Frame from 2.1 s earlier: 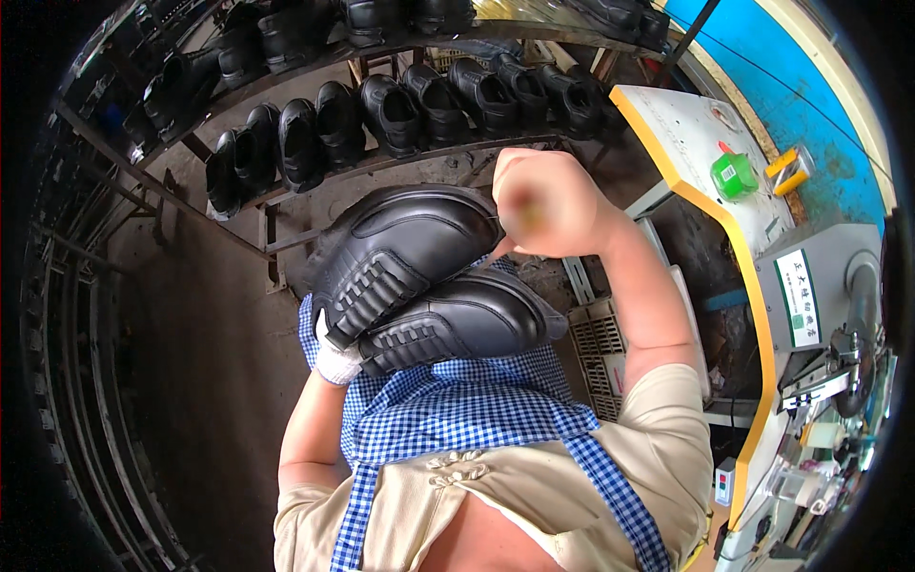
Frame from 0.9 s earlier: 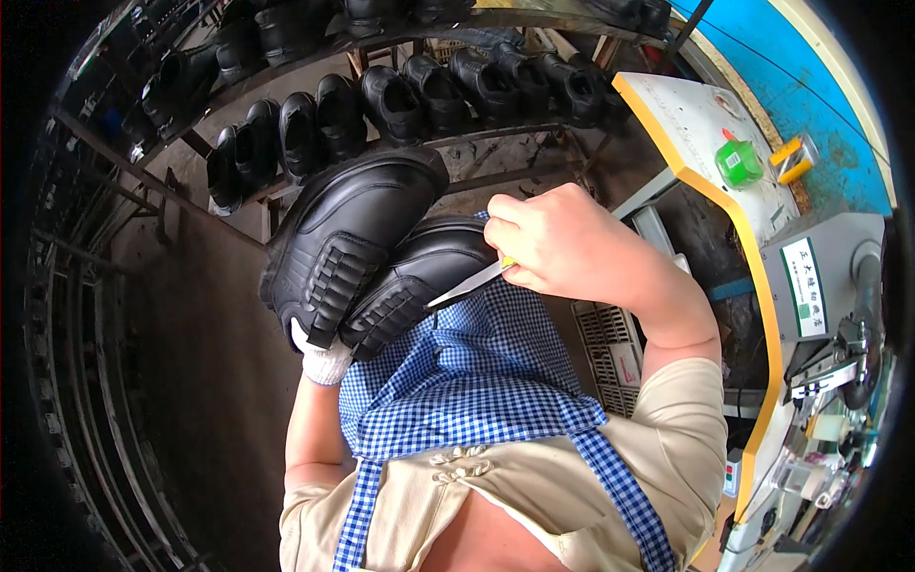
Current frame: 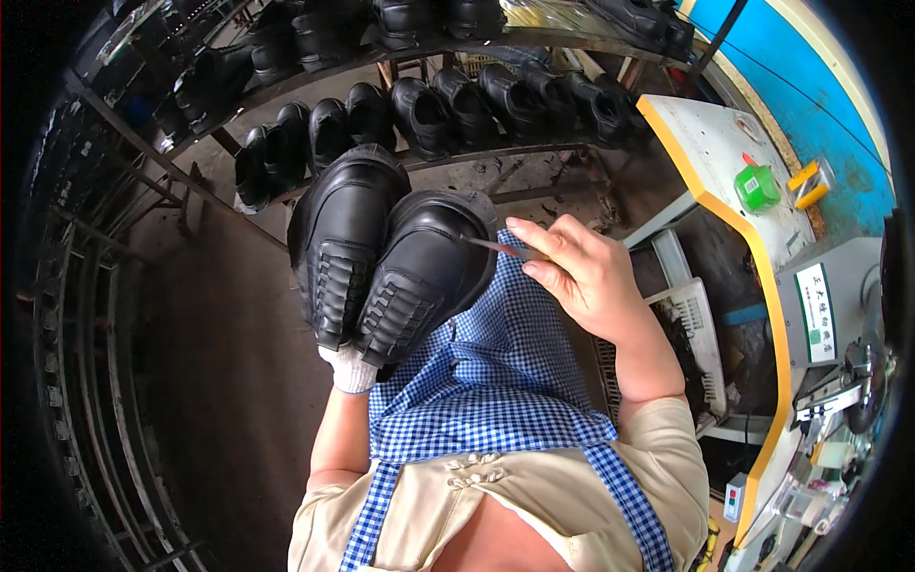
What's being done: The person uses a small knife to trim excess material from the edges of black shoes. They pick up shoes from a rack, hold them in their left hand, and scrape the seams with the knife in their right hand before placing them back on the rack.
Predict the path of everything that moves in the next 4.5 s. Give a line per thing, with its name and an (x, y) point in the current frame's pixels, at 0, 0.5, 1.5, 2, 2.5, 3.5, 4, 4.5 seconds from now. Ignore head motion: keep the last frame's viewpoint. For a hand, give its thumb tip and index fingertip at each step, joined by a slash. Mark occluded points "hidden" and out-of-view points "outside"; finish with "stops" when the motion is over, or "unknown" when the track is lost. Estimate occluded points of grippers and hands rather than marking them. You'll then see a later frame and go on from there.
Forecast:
small yellow-handled knife: (512, 252) (481, 231) (504, 221) (504, 221) (510, 226) (492, 212) (483, 310) (468, 308)
pair of black shoes: (389, 257) (381, 263) (390, 263) (386, 262) (386, 261) (371, 277) (363, 285) (417, 269)
right hand: (527, 266)/(512, 227) (525, 258)/(493, 230) (529, 248)/(514, 217) (535, 251)/(504, 222) (538, 258)/(510, 227) (520, 242)/(504, 212) (467, 346)/(465, 265) (452, 268)/(461, 241)

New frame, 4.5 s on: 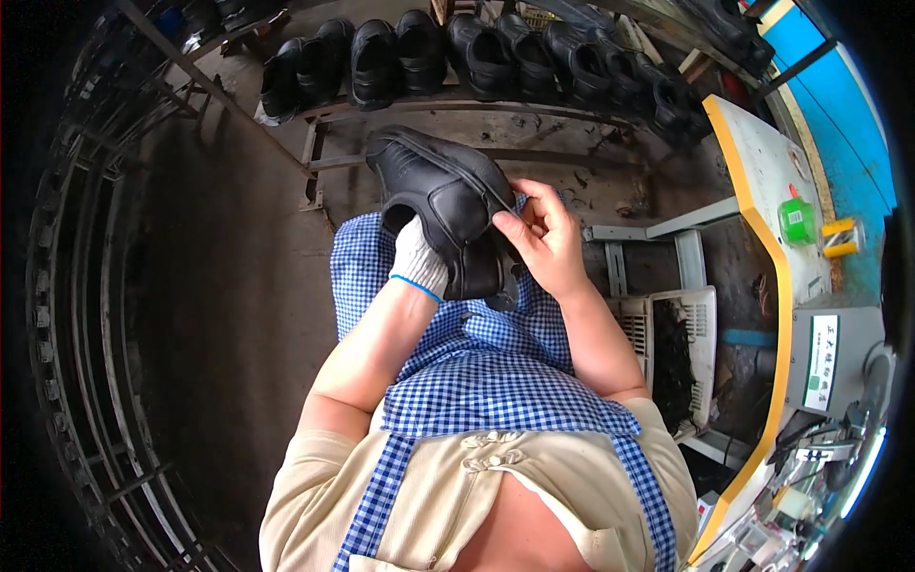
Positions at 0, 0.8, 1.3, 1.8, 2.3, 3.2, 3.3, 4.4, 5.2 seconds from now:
small yellow-handled knife: (508, 267) (482, 259) (492, 248) (562, 284) (520, 293) hidden hidden (691, 63) (689, 36)
pair of black shoes: (450, 212) (469, 211) (467, 211) (468, 205) (457, 199) outside outside outside outside
left hand: (453, 184)/(473, 176) (454, 207)/(477, 205) (457, 212)/(480, 207) (460, 194)/(482, 191) (450, 194)/(465, 190) outside outside outside outside
right hand: (495, 218)/(509, 191) (497, 249)/(499, 231) (513, 243)/(518, 230) (538, 280)/(546, 262) (529, 289)/(536, 281) (528, 267)/(535, 268) (527, 267)/(533, 267) (673, 55)/(711, 49) (676, 30)/(691, 33)

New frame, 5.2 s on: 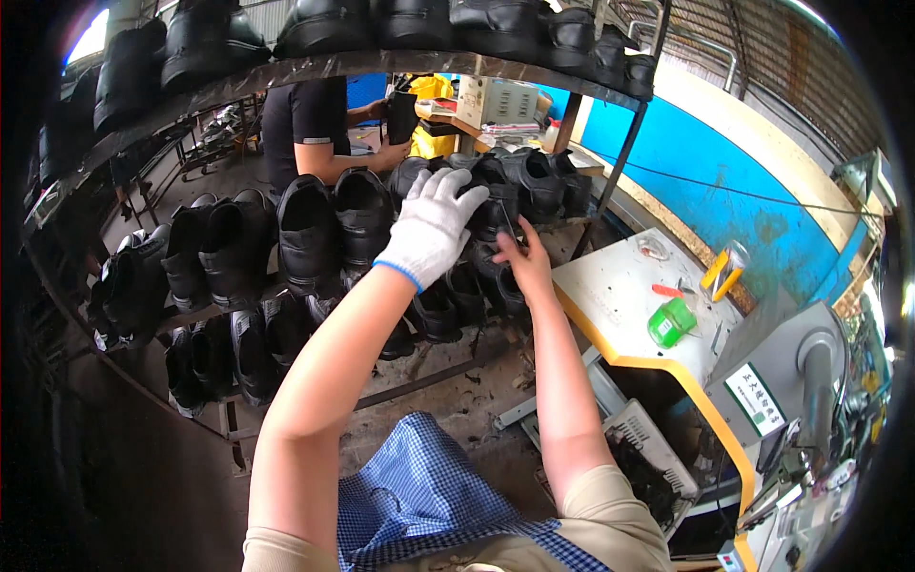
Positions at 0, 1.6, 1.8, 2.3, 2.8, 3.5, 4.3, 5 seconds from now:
small yellow-handled knife: (515, 232) hidden hidden hidden (438, 487) (441, 485) (407, 498) (370, 510)
single black shoe: (536, 180) (405, 479) (368, 457) (387, 450) (376, 451) (369, 454) (300, 439) (379, 519)
left hand: (464, 228)/(482, 188) (394, 500)/(365, 434) (306, 465)/(294, 426) (323, 469)/(341, 455) (307, 478)/(325, 462) (295, 480)/(312, 463) (231, 452)/(242, 437) (357, 537)/(328, 486)
right hand: (500, 238)/(516, 223) (467, 482)/(460, 477) (459, 491)/(451, 459) (418, 505)/(423, 447) (434, 481)/(419, 459) (448, 476)/(444, 468) (451, 554)/(448, 551) (405, 514)/(374, 508)

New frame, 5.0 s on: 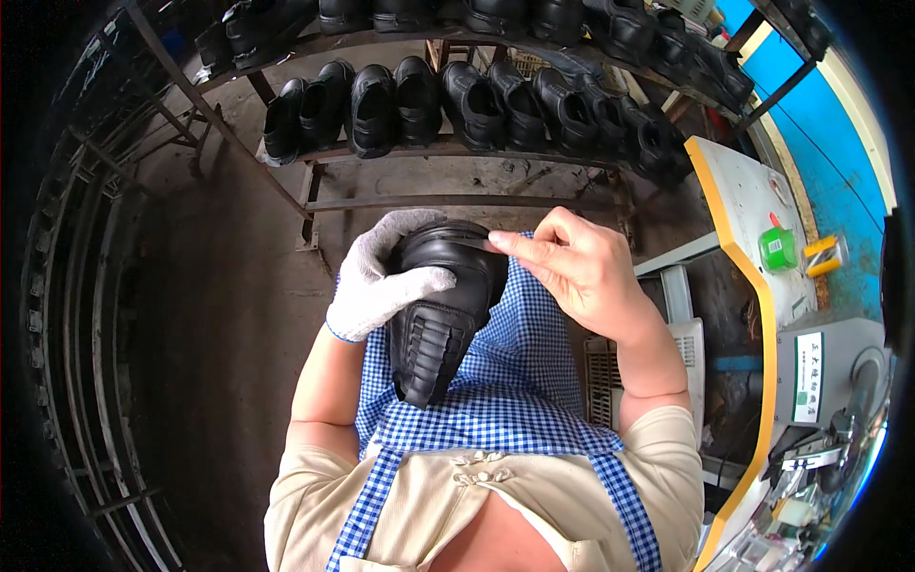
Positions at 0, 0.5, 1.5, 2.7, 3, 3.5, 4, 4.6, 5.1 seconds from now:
small yellow-handled knife: (486, 245) (492, 264) (526, 257) (535, 248) (540, 255) (576, 274) (666, 295) (738, 314) (745, 133)
single black shoe: (443, 307) (449, 311) (453, 303) (488, 289) (476, 288) (459, 272) (637, 220) (761, 194) (738, 76)
left hand: (449, 282)/(435, 220) (463, 293)/(448, 237) (468, 294)/(454, 241) (481, 286)/(464, 228) (476, 282)/(461, 228) (442, 249)/(427, 205) (415, 188)/(450, 180) (471, 248)/(490, 232) (401, 292)/(402, 282)
right hand: (520, 264)/(496, 238) (527, 278)/(502, 256) (565, 272)/(541, 257) (570, 269)/(552, 246) (570, 276)/(556, 253) (556, 291)/(559, 253) (545, 332)/(585, 253) (676, 309)/(697, 282) (707, 113)/(737, 120)

